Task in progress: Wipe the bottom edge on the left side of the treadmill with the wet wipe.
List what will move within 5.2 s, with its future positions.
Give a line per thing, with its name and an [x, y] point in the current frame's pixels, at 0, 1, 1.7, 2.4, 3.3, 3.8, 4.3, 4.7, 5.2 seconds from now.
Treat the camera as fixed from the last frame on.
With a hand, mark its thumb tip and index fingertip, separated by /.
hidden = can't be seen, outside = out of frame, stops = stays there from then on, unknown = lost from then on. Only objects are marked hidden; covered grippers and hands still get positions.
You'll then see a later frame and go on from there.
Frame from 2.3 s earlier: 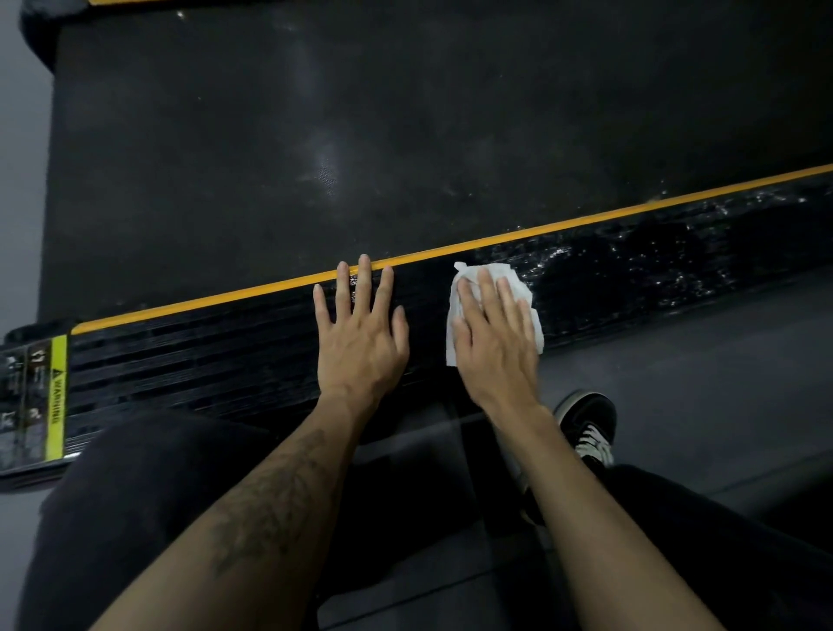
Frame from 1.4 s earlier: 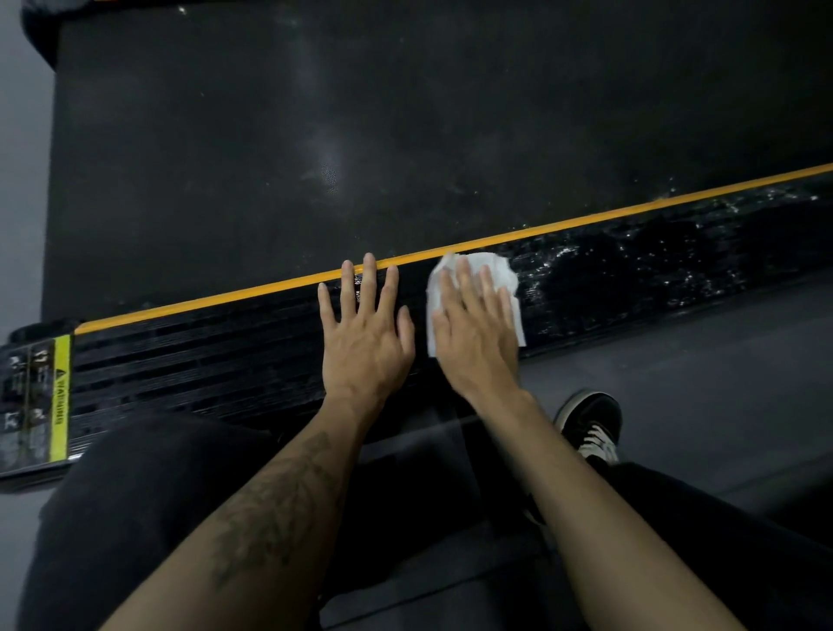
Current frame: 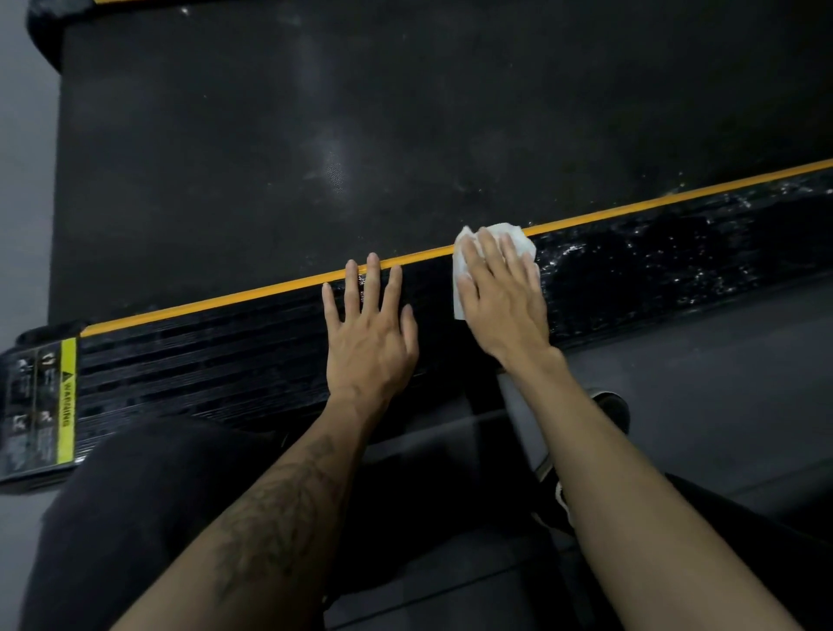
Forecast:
white wet wipe: [495, 268] [478, 293] [519, 279] [532, 286] [506, 293] [523, 276] [534, 286] [522, 297] [504, 311]
left hand: [404, 306]/[390, 264] [413, 311]/[406, 270] [439, 296]/[427, 255] stops
right hand: [468, 273]/[472, 234] [446, 303]/[452, 258] [489, 283]/[505, 245] [505, 288]/[515, 253] [478, 310]/[483, 278] [500, 291]/[504, 254] [504, 297]/[515, 262] [488, 317]/[499, 280] [477, 340]/[481, 299]

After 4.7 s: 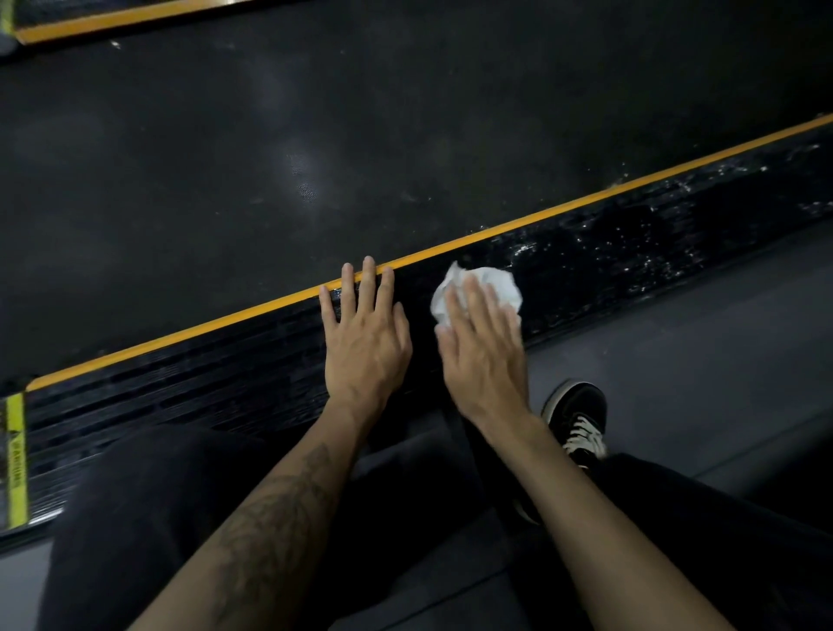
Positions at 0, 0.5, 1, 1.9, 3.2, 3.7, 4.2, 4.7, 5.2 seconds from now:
white wet wipe: [476, 302] [461, 318] [501, 300] [478, 315] [508, 324] [521, 332] [506, 334] [502, 316] [534, 315]
left hand: [395, 305]/[382, 265] [396, 305]/[381, 266] [397, 305]/[382, 266] [397, 304]/[383, 265] [402, 302]/[385, 265] [412, 310]/[405, 272] [433, 306]/[413, 266] [433, 303]/[416, 262] [434, 301]/[418, 260]
right hand: [445, 326]/[454, 287] [437, 350]/[438, 308] [475, 314]/[484, 278] [450, 339]/[456, 299] [478, 353]/[487, 307] [487, 354]/[504, 310] [468, 367]/[483, 322] [478, 343]/[477, 302] [513, 330]/[513, 292]

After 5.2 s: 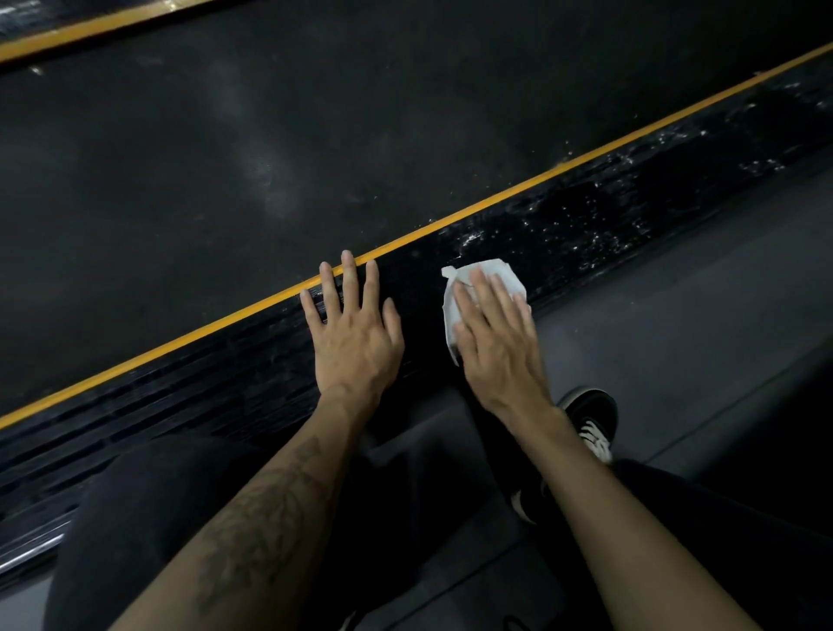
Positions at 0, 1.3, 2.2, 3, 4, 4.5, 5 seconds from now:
white wet wipe: [485, 304] [471, 312] [500, 283] [488, 276] [497, 267] [466, 273] [477, 260]
left hand: [384, 301]/[365, 261] [403, 295]/[381, 256] stops
right hand: [465, 322]/[463, 283] [444, 349]/[442, 305] [467, 304]/[474, 266] [450, 293]/[452, 256] [457, 276]/[467, 238] [428, 297]/[432, 255] [450, 282]/[448, 243]

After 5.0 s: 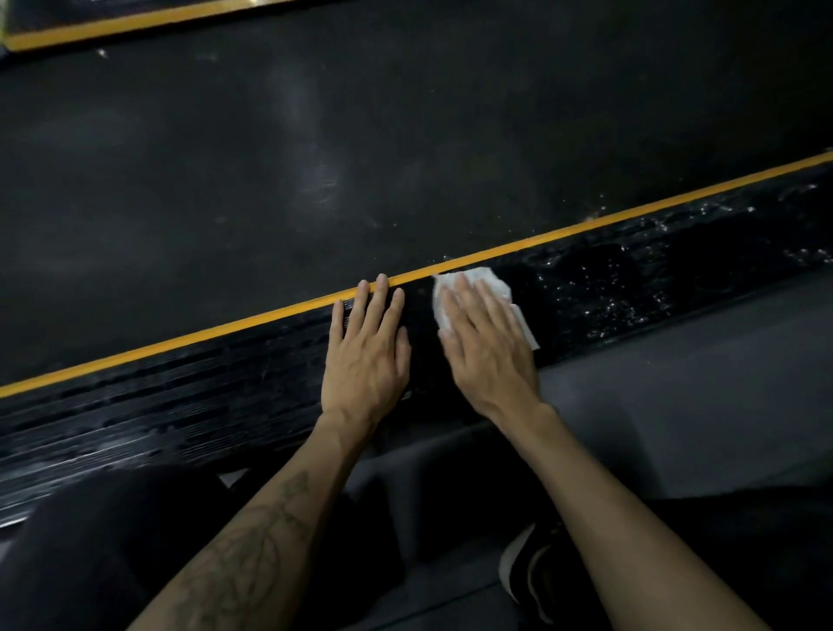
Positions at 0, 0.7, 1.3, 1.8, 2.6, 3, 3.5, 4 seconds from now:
white wet wipe: [482, 311] [453, 306] [490, 294] [464, 290] [457, 292] [474, 292] [503, 292] [523, 290]
left hand: [401, 329]/[393, 288] [410, 327]/[396, 290] [410, 332]/[397, 292] [410, 334]/[398, 292] [412, 332]/[397, 291] [413, 331]/[397, 289] [415, 330]/[400, 290] [425, 330]/[406, 289]
right hand: [450, 329]/[456, 287] [438, 339]/[420, 297] [455, 305]/[462, 257] [433, 311]/[422, 270] [443, 320]/[432, 276] [454, 323]/[448, 279] [488, 312]/[485, 272] [492, 308]/[508, 268]

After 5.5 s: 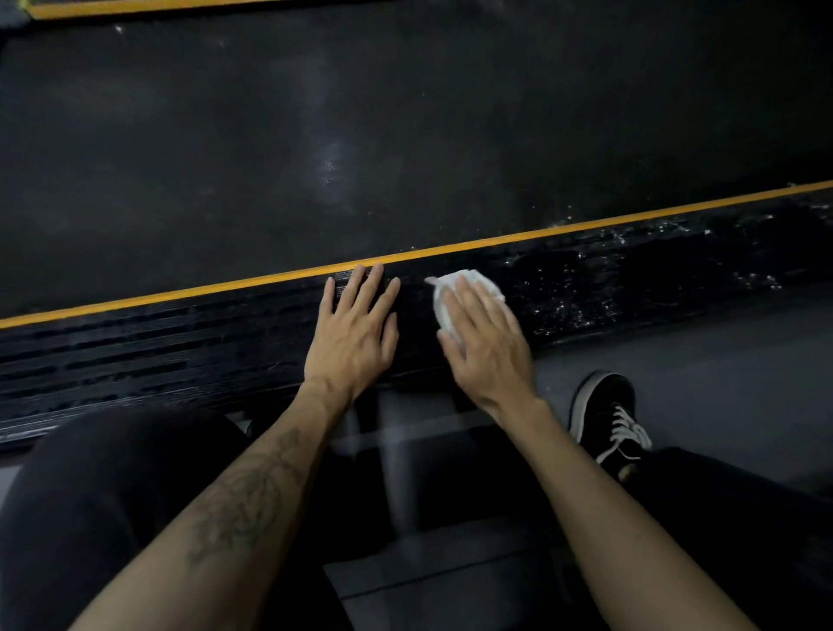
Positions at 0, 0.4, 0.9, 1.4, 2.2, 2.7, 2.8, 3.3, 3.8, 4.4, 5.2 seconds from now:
white wet wipe: [469, 303] [483, 303] [495, 306] [458, 326] [474, 335] [511, 334] [479, 341] [521, 338] [543, 332] [516, 330] [536, 310]
left hand: [392, 316]/[389, 280] [397, 314]/[389, 281] [407, 315]/[406, 278] [406, 317]/[406, 280] [408, 316]/[406, 278] [415, 305]/[406, 281] [420, 300]/[407, 287] [452, 293]/[436, 254] stops
right hand: [447, 330]/[454, 290] [459, 327]/[466, 289] [458, 325]/[477, 291] [429, 359]/[441, 314] [453, 362]/[456, 322] [480, 360]/[496, 322] [449, 376]/[460, 332] [503, 369]/[504, 327] [521, 350]/[536, 312] [495, 359]/[502, 318] [512, 333]/[517, 297]

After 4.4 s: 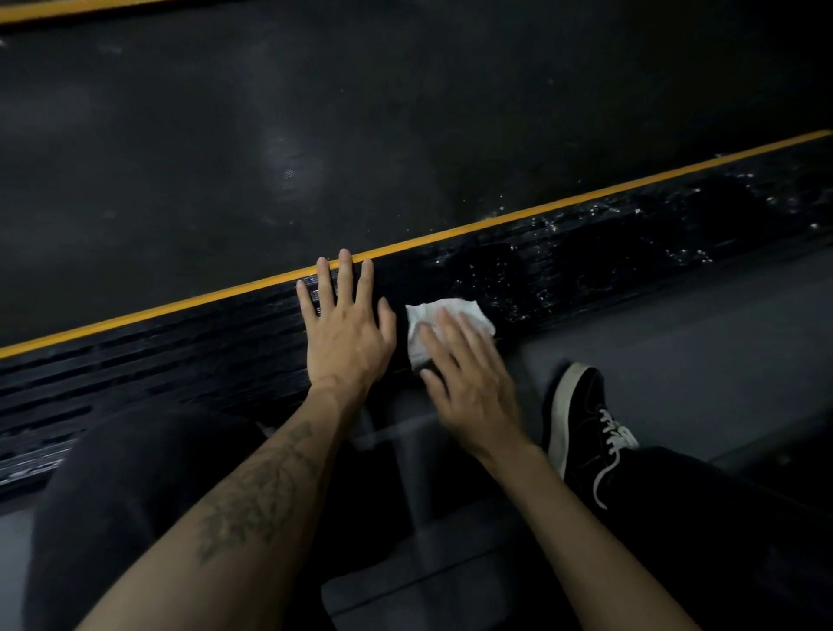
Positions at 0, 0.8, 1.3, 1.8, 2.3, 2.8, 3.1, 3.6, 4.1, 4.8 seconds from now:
white wet wipe: [449, 333] [469, 310] [468, 307] [445, 313] [481, 299] [453, 291] [468, 271] [435, 271] [469, 248] [449, 248]
right hand: [430, 365]/[435, 322] [445, 336]/[449, 297] [428, 326]/[446, 289] [424, 331]/[419, 296] [457, 302]/[463, 270] [419, 304]/[427, 266] [436, 287]/[449, 250] [415, 299]/[413, 258] [448, 263]/[447, 225] [434, 266]/[422, 230]

